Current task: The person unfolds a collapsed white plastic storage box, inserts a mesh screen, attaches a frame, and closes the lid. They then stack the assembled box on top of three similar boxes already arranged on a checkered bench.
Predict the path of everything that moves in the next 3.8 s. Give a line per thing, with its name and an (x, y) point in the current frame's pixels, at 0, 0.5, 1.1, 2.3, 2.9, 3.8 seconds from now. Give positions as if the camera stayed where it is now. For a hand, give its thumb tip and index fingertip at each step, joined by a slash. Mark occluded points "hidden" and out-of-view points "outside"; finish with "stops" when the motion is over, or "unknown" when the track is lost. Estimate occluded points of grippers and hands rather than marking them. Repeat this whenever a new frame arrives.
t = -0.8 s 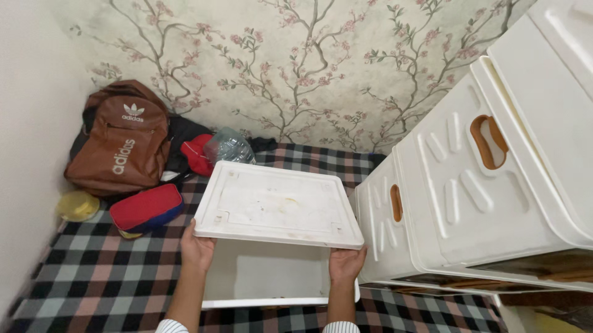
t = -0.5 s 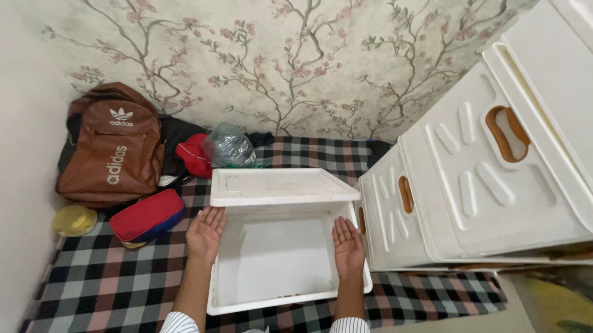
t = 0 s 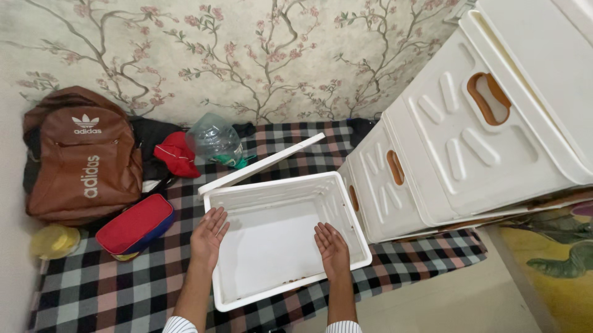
left hand: (207, 218)/(214, 209) (207, 238)/(212, 227) (200, 283)/(203, 271) (220, 266)/(211, 259) (224, 270)/(209, 261) (222, 262)/(212, 252)
right hand: (334, 231)/(325, 224) (322, 249)/(316, 239) (302, 280)/(296, 270) (264, 287)/(267, 289) (262, 283)/(265, 290) (301, 282)/(306, 269)

